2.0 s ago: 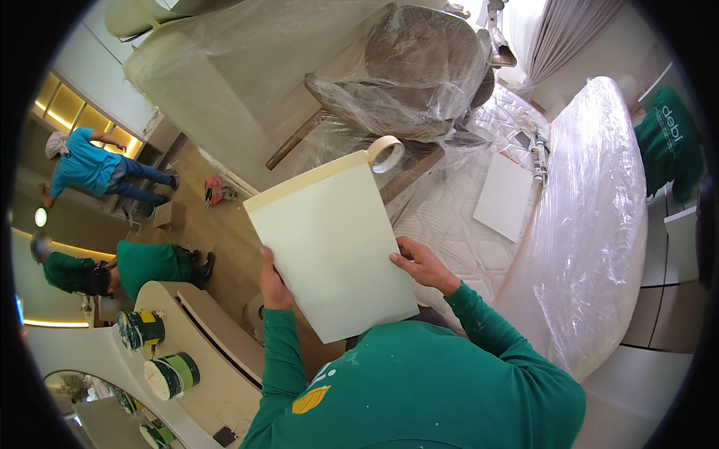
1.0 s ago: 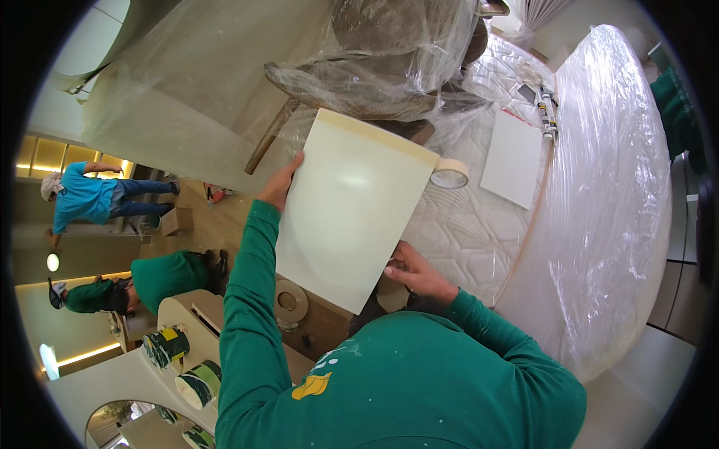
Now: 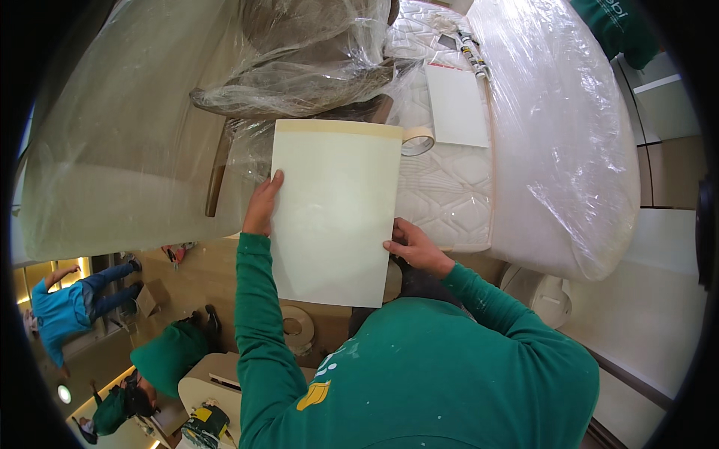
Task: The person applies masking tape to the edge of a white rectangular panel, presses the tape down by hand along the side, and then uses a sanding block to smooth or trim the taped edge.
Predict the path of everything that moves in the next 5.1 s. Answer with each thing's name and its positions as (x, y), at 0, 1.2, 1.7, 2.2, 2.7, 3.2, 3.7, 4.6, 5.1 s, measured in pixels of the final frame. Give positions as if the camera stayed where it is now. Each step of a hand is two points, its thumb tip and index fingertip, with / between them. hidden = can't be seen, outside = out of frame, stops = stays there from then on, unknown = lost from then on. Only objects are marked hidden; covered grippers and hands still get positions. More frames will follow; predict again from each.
white rectangular panel with taped edge: (335, 213) (356, 206) (360, 199) (361, 202) (349, 202) hidden hidden (353, 183) (360, 184)
roll of masking tape: (417, 141) (412, 127) (386, 132) (373, 160) (362, 191) (361, 223) (359, 228) (399, 162) (398, 132)
flat dark gray metal scraper: (448, 42) (448, 42) (448, 42) (448, 42) (448, 42) (448, 42) (438, 44) (464, 47) (460, 103)
left hand: (279, 172)/(284, 178) (354, 139)/(352, 123) (339, 150)/(337, 129) (330, 166)/(323, 149) (320, 181)/(303, 176) (308, 213)/(291, 210) (301, 222)/(288, 214) (334, 176)/(334, 156) (346, 158)/(347, 133)
right hand: (385, 243)/(381, 227) (395, 237)/(388, 221) (422, 211)/(407, 202) (442, 97)/(445, 88) (428, 59)/(439, 49) (432, 63)/(446, 43) (435, 54)/(442, 45) (464, 60)/(460, 58) (464, 126)/(458, 119)

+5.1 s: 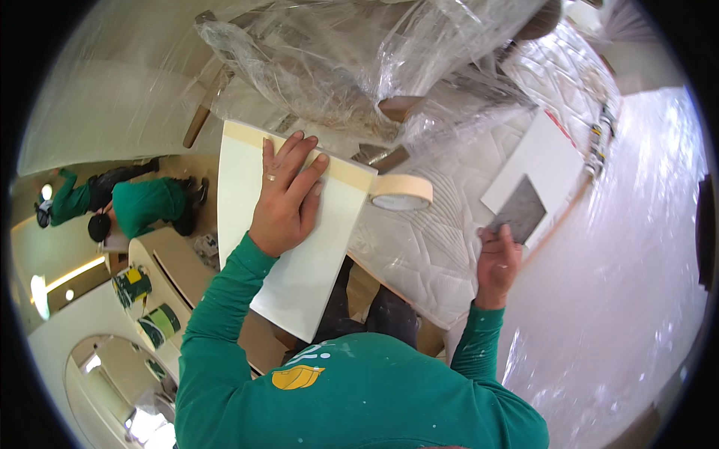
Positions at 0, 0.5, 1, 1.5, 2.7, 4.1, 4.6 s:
white rectangular panel with taped edge: (294, 233) (285, 251) (280, 250) (273, 262) (285, 249) stops
roll of masking tape: (401, 193) (417, 193) (411, 198) (405, 211) (412, 193) stops
flat dark gray metal scraper: (520, 211) (347, 256) (305, 248) (288, 246) (316, 220) (314, 228) (315, 226)
left hand: (311, 185)/(324, 158) (329, 173)/(339, 151) (322, 184)/(331, 175) (287, 232)/(328, 182) (335, 192)/(335, 178) (337, 199)/(338, 193) (338, 195)/(336, 185)
right hand: (507, 232)/(509, 217) (345, 247)/(350, 237) (325, 239)/(337, 214) (319, 232)/(320, 203) (419, 175)/(422, 171) (402, 193)/(414, 197) (399, 194)/(410, 194)

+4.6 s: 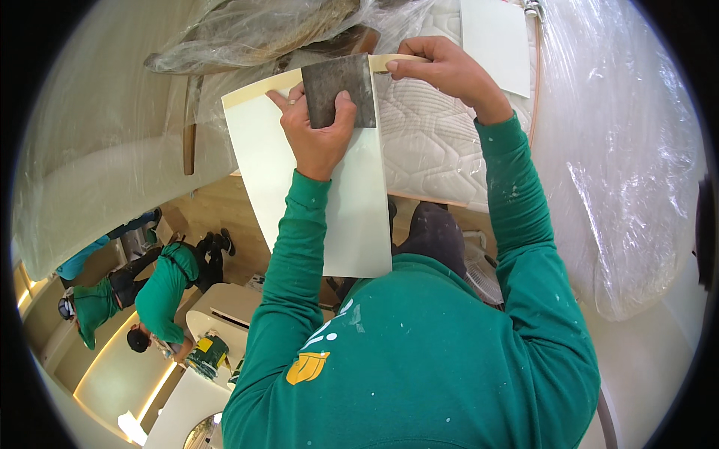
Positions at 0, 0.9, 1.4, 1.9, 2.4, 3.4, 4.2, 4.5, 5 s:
white rectangular panel with taped edge: (320, 174) (314, 163) (313, 162) (311, 158) stops
roll of masking tape: (401, 64) (392, 51) stops
flat dark gray metal scraper: (339, 92) (330, 80) (330, 78) (331, 76) (333, 76) stops
left hand: (344, 95)/(337, 92) (339, 86)/(330, 79) (343, 80)/(337, 81) (345, 78)/(338, 77) (345, 76)/(338, 76) (348, 77)/(340, 74) stops
right hand: (390, 66)/(399, 71) (378, 53)/(388, 58) (375, 52)/(383, 55) (377, 50)/(385, 55) (375, 50)/(394, 52) (368, 57)/(378, 51) (381, 45)/(387, 54) (381, 48)/(390, 56) (377, 49)/(389, 52)

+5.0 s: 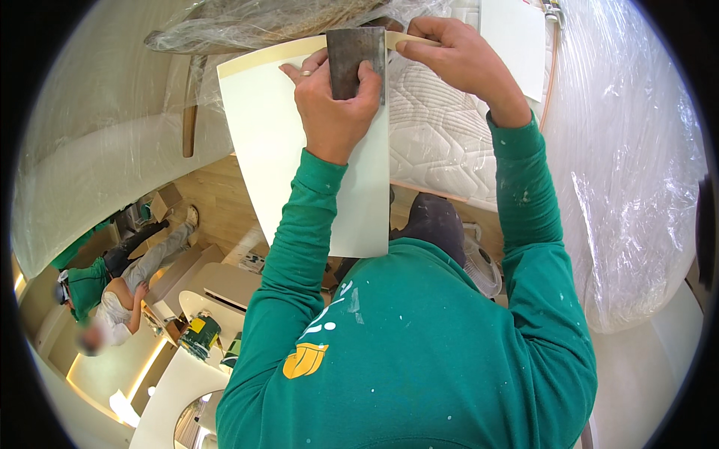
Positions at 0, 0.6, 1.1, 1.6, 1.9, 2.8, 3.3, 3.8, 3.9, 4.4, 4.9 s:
roll of masking tape: (417, 43) (418, 35) (422, 44) (418, 54) (421, 59) (422, 59) (419, 35) (414, 27) (414, 25) (422, 77) hidden
right hand: (402, 44)/(412, 47) (398, 58)/(399, 46) (407, 38)/(412, 37) (393, 34)/(394, 34) (391, 32)/(393, 33) (401, 32)/(406, 36) (397, 28)/(400, 28) (395, 32)/(389, 26) (395, 36)/(386, 29) (418, 51)/(418, 41) (389, 43)/(397, 40)

